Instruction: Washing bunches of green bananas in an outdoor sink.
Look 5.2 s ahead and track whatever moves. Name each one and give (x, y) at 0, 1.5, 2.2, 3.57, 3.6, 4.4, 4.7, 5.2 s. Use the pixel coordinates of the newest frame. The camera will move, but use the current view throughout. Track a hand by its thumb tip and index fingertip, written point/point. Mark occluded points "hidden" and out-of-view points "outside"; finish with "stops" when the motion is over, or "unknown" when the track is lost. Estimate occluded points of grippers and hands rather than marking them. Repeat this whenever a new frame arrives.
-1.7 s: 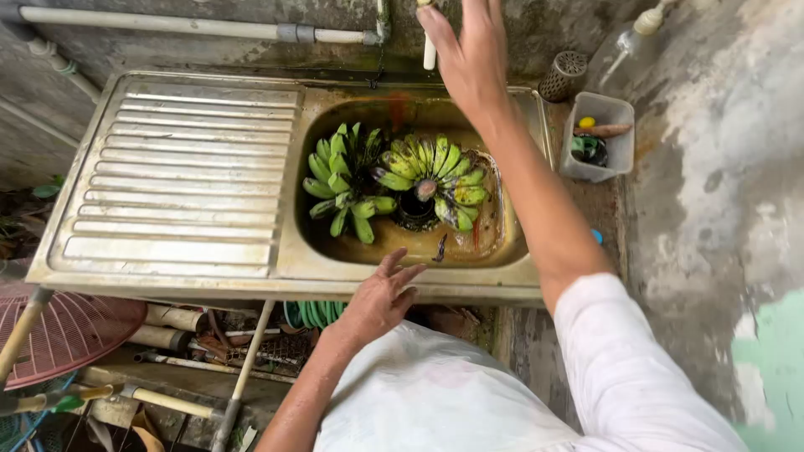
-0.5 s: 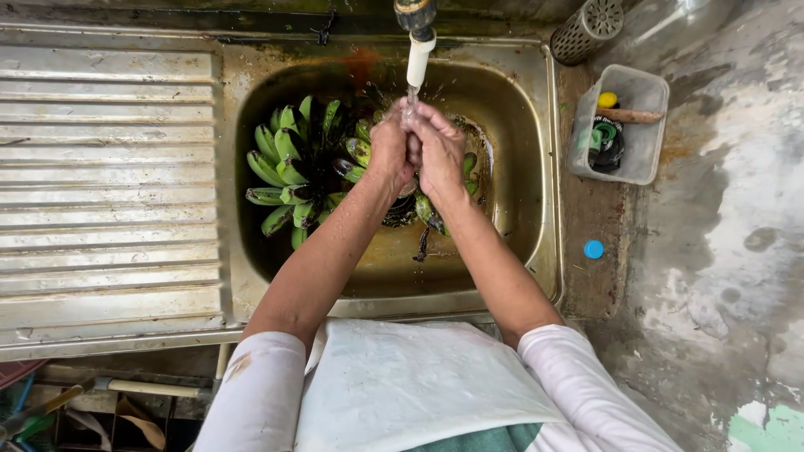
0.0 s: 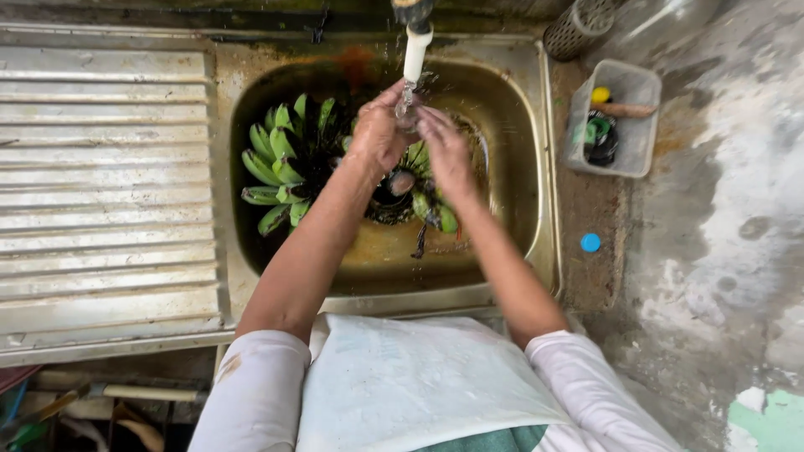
yellow-green banana bunch: (415, 169) (410, 155) (411, 149) (396, 133) (394, 132) (402, 141) (396, 136) (400, 126)
orange-handled toothbrush: (460, 231) hidden (416, 157) (386, 136) (385, 138) (416, 141) (413, 170) (413, 150)
left hand: (393, 105)/(397, 78) (402, 166)/(401, 167) (388, 155)/(394, 152) (356, 138)/(382, 150) (355, 139)/(379, 150) (359, 134)/(380, 147) (372, 128)/(384, 153) (365, 131)/(383, 150)
right hand: (418, 131)/(417, 113) (489, 220)/(487, 222) (446, 187)/(434, 176) (421, 160)/(394, 140) (431, 162)/(402, 139) (465, 177)/(445, 154) (461, 207)/(428, 182) (444, 201)/(434, 171)

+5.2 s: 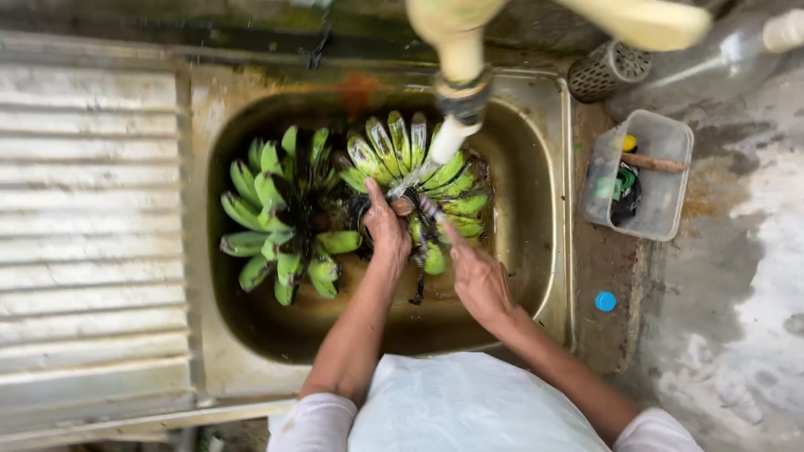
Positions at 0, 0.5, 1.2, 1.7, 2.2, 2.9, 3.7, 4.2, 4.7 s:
yellow-green banana bunch: (415, 182) (426, 178) (430, 185) (420, 146) (407, 174) (404, 185) (406, 184) (420, 200) (414, 185)
orange-handled toothbrush: (440, 220) (433, 199) (458, 221) (441, 213) (429, 197) (440, 202) (430, 204) (436, 213) (446, 223)
left hand: (372, 181)/(390, 199) (383, 180)/(397, 185) (365, 180)/(384, 191) (386, 179)/(405, 176) (402, 195)/(411, 192) (398, 200)/(399, 199) (399, 202)/(399, 203) (407, 209)/(407, 207) (406, 195)/(407, 197)
right hand: (462, 259)/(451, 228) (469, 240)/(439, 208) (497, 249)/(463, 219) (472, 256)/(456, 223) (459, 234)/(438, 202) (471, 237)/(449, 203) (459, 220)/(435, 200) (466, 230)/(443, 216) (470, 251)/(451, 230)

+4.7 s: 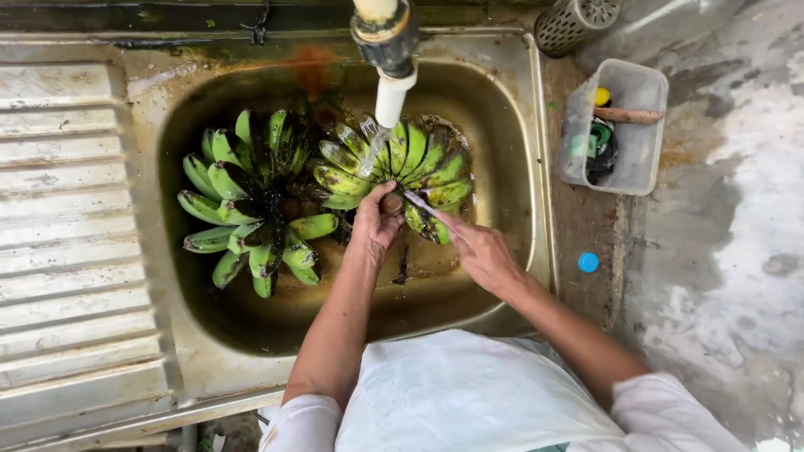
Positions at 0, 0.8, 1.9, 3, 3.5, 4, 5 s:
yellow-green banana bunch: (396, 172) (428, 248) stops
green banana bunch with black stains: (255, 201) (255, 201) (270, 219) (288, 223) (295, 222) (277, 232) (334, 227)
orange-handled toothbrush: (430, 210) (411, 169) (490, 213) (469, 202) stops
left hand: (389, 183)/(391, 186) (344, 234)/(322, 217) (277, 193)/(235, 158) (385, 208)/(378, 193) (338, 269)/(337, 267) (239, 270)/(267, 252) (311, 211)/(331, 217)
right hand: (455, 238)/(434, 217) (424, 194)/(424, 177) (489, 243)/(494, 222) unknown

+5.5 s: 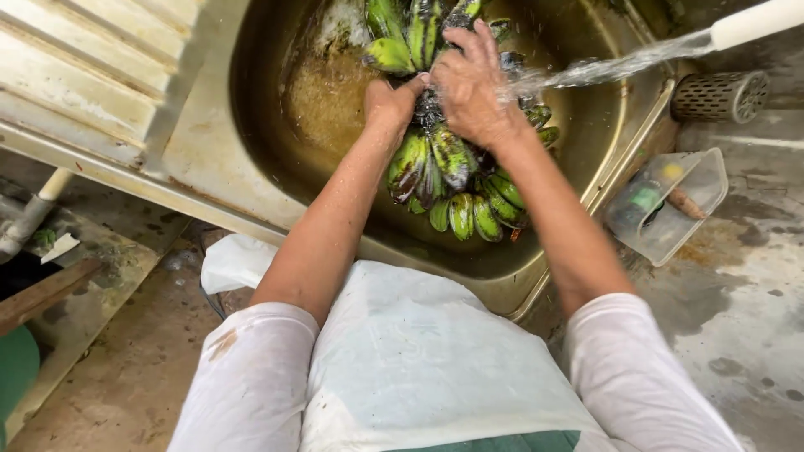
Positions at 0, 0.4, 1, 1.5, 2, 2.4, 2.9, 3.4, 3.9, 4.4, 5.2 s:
green banana bunch with black stains: (437, 100) (439, 97) (461, 106) (455, 96) (405, 82) (472, 85) (429, 16) outside (387, 20) stops
left hand: (430, 76)/(408, 81) (423, 66)/(395, 77) (420, 64)/(458, 76) (433, 82)/(455, 84) (435, 61)/(453, 59) (450, 54)/(453, 52) outside outside (477, 77)/(483, 93) (509, 80)/(531, 78) (467, 88)/(463, 68)
right hand: (438, 97)/(435, 82) (509, 124)/(504, 124) (535, 152)/(589, 112) (544, 77)/(515, 83) (452, 122)/(468, 69) (492, 170)/(550, 100) (490, 98)/(514, 45) (491, 17)/outside (517, 77)/(502, 80) (547, 96)/(531, 85) (503, 89)/(487, 82)

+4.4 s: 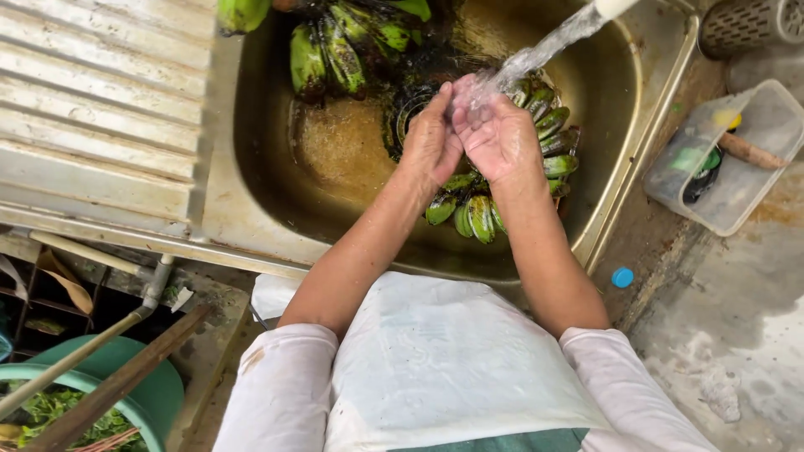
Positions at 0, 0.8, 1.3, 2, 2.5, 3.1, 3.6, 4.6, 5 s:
yellow-green banana bunch: (515, 163) (515, 163) (515, 163) (493, 161) (450, 132) (444, 129) (445, 131) stops
orange-handled toothbrush: (569, 160) (569, 160) (569, 160) (569, 160) (569, 160) (525, 157) (499, 160) (518, 146) (470, 105)
left hand: (447, 83)/(473, 77) (419, 99)/(415, 81) outside (470, 151)/(462, 139) (423, 112)/(418, 112) (429, 103)/(411, 105) (430, 117)/(412, 119) (435, 120)/(400, 109) (421, 98)/(401, 108)
right hand: (492, 90)/(473, 83) (458, 92)/(441, 89) unknown

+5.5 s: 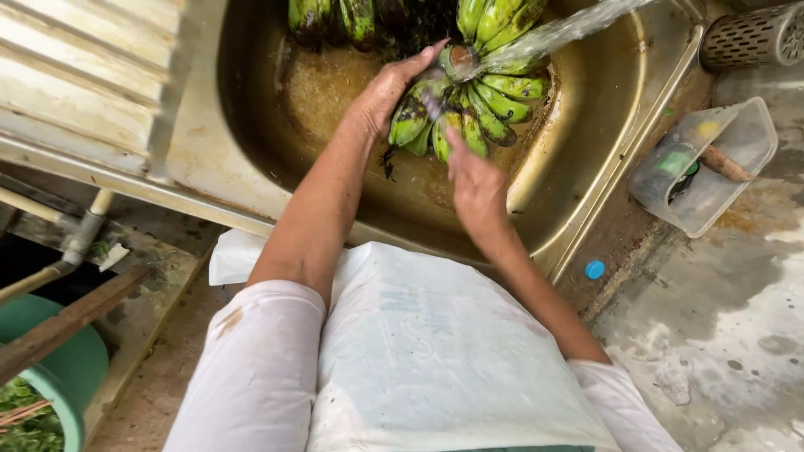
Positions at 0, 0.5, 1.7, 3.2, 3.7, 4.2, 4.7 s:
yellow-green banana bunch: (475, 82) (477, 92) (474, 90) (523, 82) (542, 21) outside outside
orange-handled toothbrush: (442, 123) (459, 105) (449, 108) (525, 130) (558, 76) (508, 109) (523, 125)
left hand: (432, 52)/(442, 50) (412, 36)/(445, 49) (398, 30)/(443, 50) (496, 121)/(505, 92) (468, 72)/(452, 8) (495, 54)/(477, 2) (497, 52)/(476, 1)
right hand: (457, 151)/(452, 125) (464, 146)/(457, 112) (465, 142)/(452, 109) (519, 179)/(533, 139) (554, 111)/(561, 76) (513, 145)/(521, 118) (532, 151)/(535, 115)

